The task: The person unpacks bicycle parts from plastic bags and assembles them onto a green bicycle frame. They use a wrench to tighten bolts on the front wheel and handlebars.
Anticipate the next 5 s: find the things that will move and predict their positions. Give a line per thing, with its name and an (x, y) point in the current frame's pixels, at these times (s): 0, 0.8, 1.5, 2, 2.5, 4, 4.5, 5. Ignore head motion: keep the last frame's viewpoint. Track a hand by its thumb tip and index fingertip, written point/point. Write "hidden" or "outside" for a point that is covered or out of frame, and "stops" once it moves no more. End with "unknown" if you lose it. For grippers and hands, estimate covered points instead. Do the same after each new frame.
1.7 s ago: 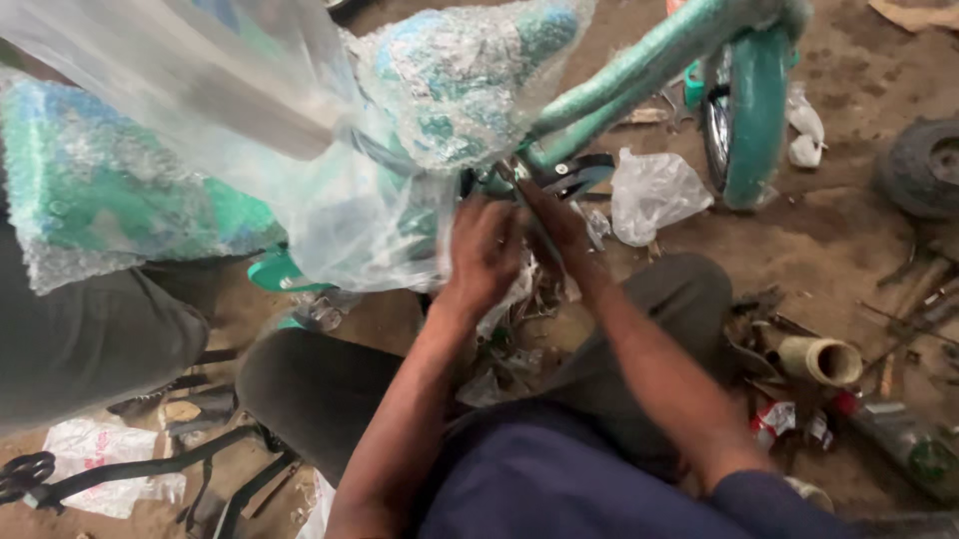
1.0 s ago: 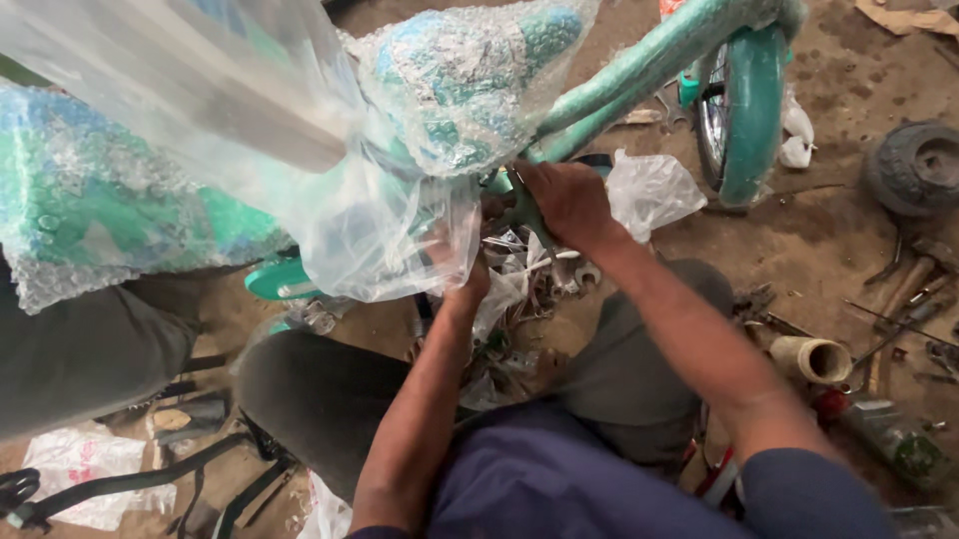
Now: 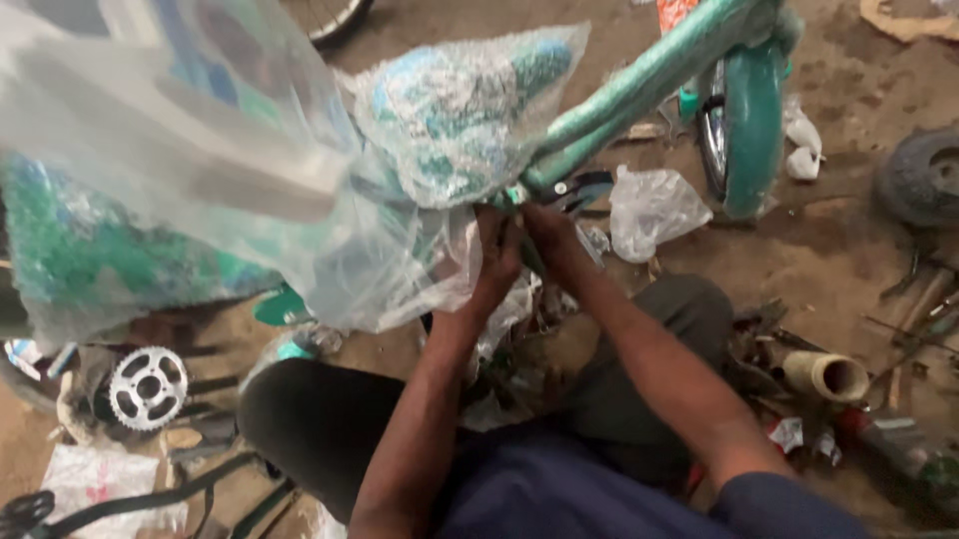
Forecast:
green children's bicycle: (477, 183) (477, 183) (477, 183) (477, 183) (477, 183) (458, 217) (449, 212) (450, 207)
green multi-arm socket wrench: (527, 243) (534, 236) (519, 230) (526, 243) (528, 231) (571, 283) (569, 272) (569, 272)
left hand: (515, 221)/(507, 229) (505, 241)/(490, 241) (511, 236)/(493, 225) (510, 251)/(498, 241) (513, 250)/(498, 264) (385, 199)/(385, 201) (391, 215)/(395, 204) (374, 198)/(383, 195)
right hand: (521, 223)/(525, 221) (540, 208)/(540, 201) (510, 226)/(513, 205) (535, 212)/(534, 195) (534, 211)/(535, 202) (580, 299)/(577, 286) (651, 133)/(634, 137) (670, 145)/(634, 141)

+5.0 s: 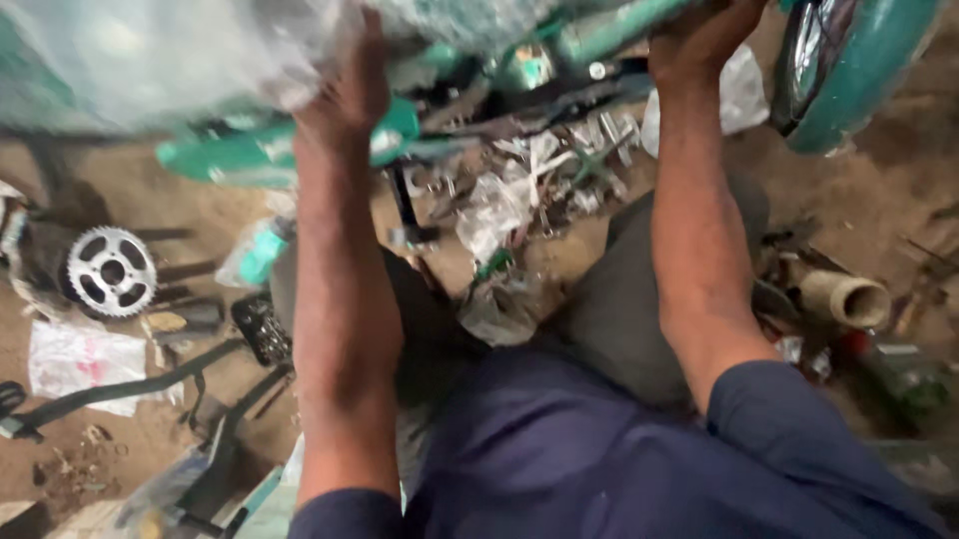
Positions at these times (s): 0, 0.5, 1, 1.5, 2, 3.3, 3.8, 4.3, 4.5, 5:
green children's bicycle: (479, 52) (506, 13) (526, 14) (474, 29) stops
white plastic bag: (734, 93) (734, 93) (708, 97) (536, 228) (518, 234) (507, 131) (476, 190) (509, 182) (518, 176) (518, 170)
left hand: (376, 34)/(389, 31) outside (435, 52)/(410, 21) (524, 239)/(525, 186) (444, 193)/(497, 194) (412, 190)/(420, 172) (225, 237)/(239, 236) (347, 195)/(318, 179) (356, 179)/(300, 174) (368, 193)/(318, 188)
right hand: outside (732, 45)/(724, 40) (630, 149)/(642, 144) (754, 48)/(731, 82) (560, 200)/(556, 164) (672, 94)/(681, 71) (510, 180)/(507, 156) (501, 208)/(499, 180) (515, 213)/(515, 189) (512, 221)/(512, 198)

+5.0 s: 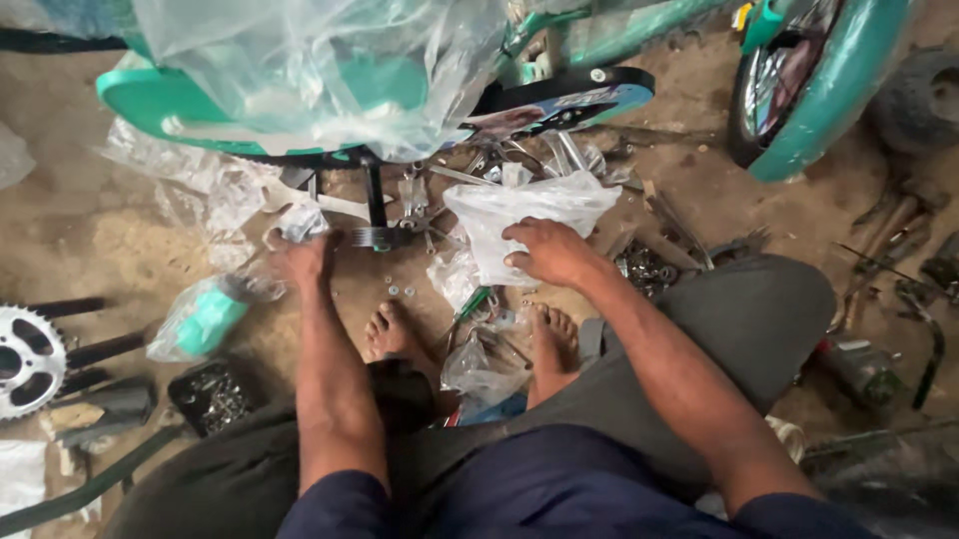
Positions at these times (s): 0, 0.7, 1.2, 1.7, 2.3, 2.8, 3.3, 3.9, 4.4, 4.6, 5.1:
white plastic bag: (524, 214) (584, 256) stops
black pedals in clear bag: (303, 220) (416, 187) (425, 198) (423, 192) (436, 190) (430, 193) (428, 192) (413, 202) (420, 227) (419, 232) (459, 267)
left hand: (334, 232)/(274, 229) (359, 227)/(398, 207) (389, 207)/(377, 195) (391, 200)/(392, 192) (418, 196)/(398, 187) (405, 200)/(371, 182) (393, 199)/(370, 187) (369, 197)/(372, 194) (364, 208)/(384, 217) (365, 204)/(388, 210) (412, 263)/(416, 219)
right hand: (511, 263)/(508, 239) (453, 188)/(435, 181) (453, 187)/(439, 163) (455, 176)/(449, 158) (480, 166)/(456, 148) (464, 186)/(442, 158) (466, 172)/(438, 162) (439, 196)/(430, 171) (433, 219)/(425, 174) (435, 219)/(421, 174) (481, 254)/(479, 191)

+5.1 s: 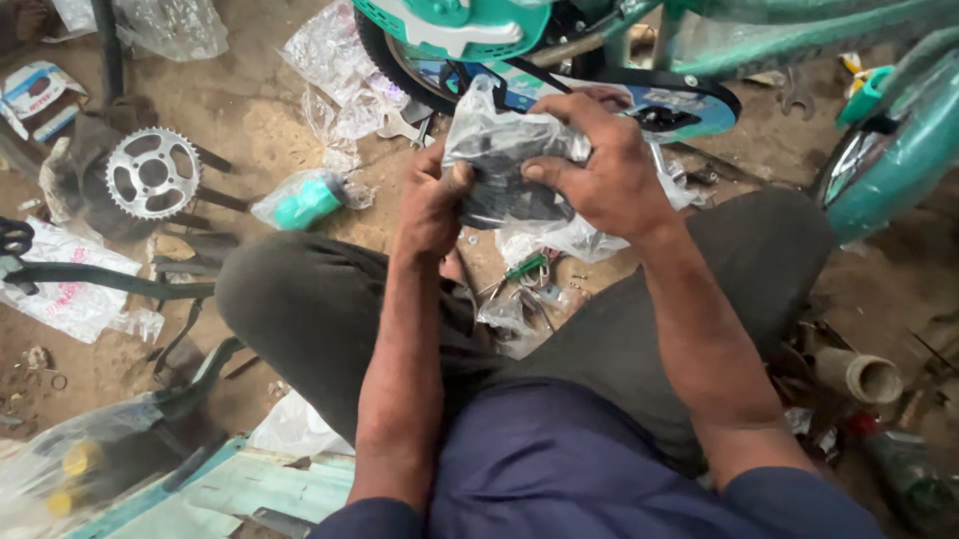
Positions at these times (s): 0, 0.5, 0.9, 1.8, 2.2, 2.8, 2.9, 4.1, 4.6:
black pedals in clear bag: (506, 162) (550, 147) (551, 147) (586, 150) (596, 159) (546, 145) (536, 149) (536, 147) (525, 135)
left hand: (470, 162)/(484, 138) (525, 141)/(492, 119) (532, 133)/(497, 116) (563, 146)/(530, 101) (577, 174)/(562, 111) (528, 131)/(523, 99) (554, 151)/(537, 114) (553, 136)/(530, 119) (540, 128)/(513, 113)
right hand: (529, 170)/(543, 112) (578, 161)/(575, 103) (579, 162)/(580, 116) (655, 124)/(602, 108) (685, 109)/(612, 98) (558, 133)/(563, 106) (544, 138)/(551, 109) (581, 243)/(589, 233) (606, 218)/(599, 226)

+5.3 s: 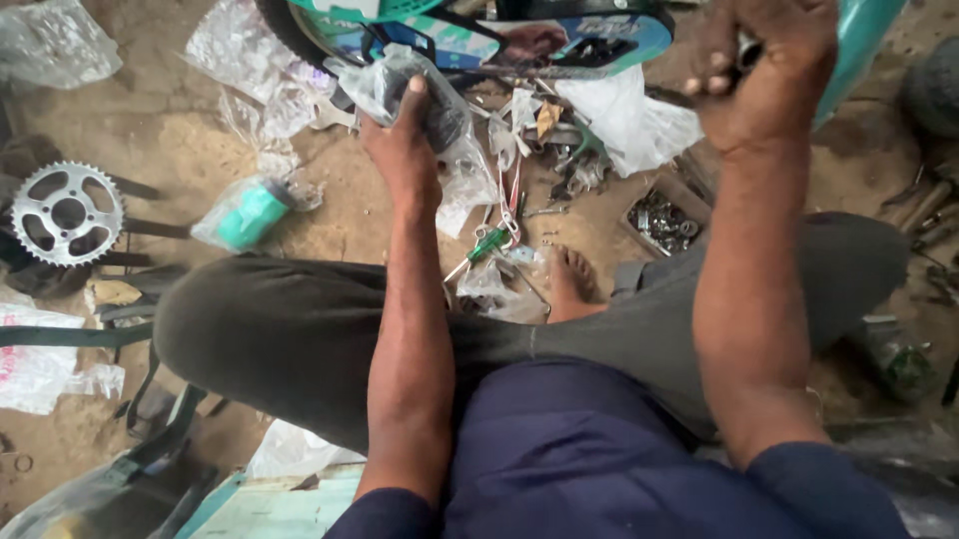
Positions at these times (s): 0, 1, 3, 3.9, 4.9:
black pedals in clear bag: (412, 97) (473, 99) (494, 207) stops
long white plastic sleeve: hidden hidden (286, 120) (506, 125) (572, 100)
left hand: (416, 82)/(397, 70) (472, 97)/(460, 76) (565, 22)/outside (312, 134)/(309, 120) (445, 86)/(446, 89)
right hand: outside/(739, 28) (483, 131)/(478, 101) (476, 153)/(462, 112) (784, 63)/(753, 49) (725, 79)/(719, 78)

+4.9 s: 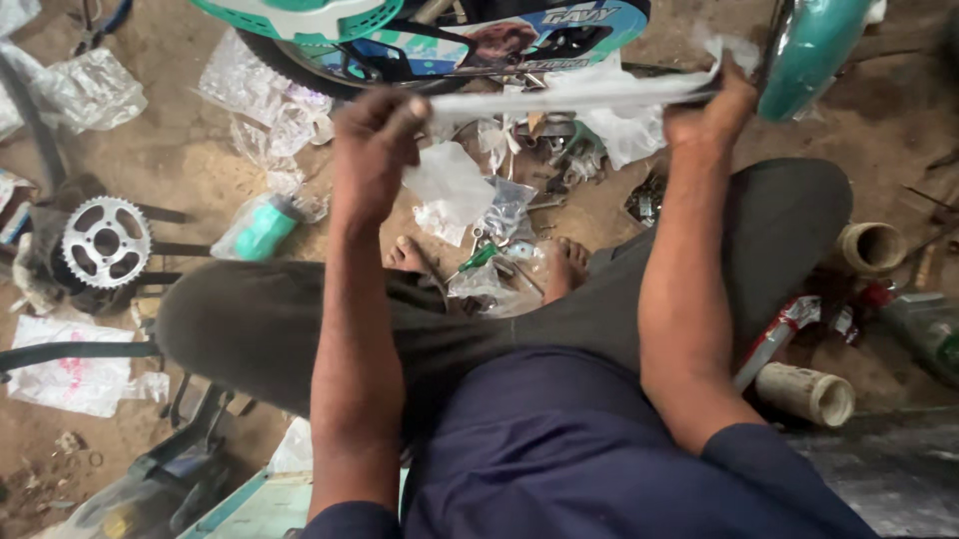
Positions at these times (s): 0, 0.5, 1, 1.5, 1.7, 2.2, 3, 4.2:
black pedals in clear bag: (506, 207) (506, 207) (506, 207) (506, 207) (506, 207) (506, 207) (520, 211) (540, 124)
long white plastic sleeve: (562, 99) (510, 79) (499, 99) (553, 115) (588, 119) (683, 98) (709, 156) (523, 88)
left hand: (421, 103)/(424, 106) (376, 33)/(390, 32) (488, 128)/(461, 65) (541, 165)/(535, 163) (537, 188)/(527, 194) (467, 223)/(459, 213) (488, 222)/(500, 186) (495, 116)/(521, 121)
right hand: (733, 55)/(727, 54) (694, 70)/(737, 29) (524, 60)/(520, 72) outside outside/(645, 2) outside/(816, 11) (778, 31)/(776, 46) (553, 128)/(541, 123)

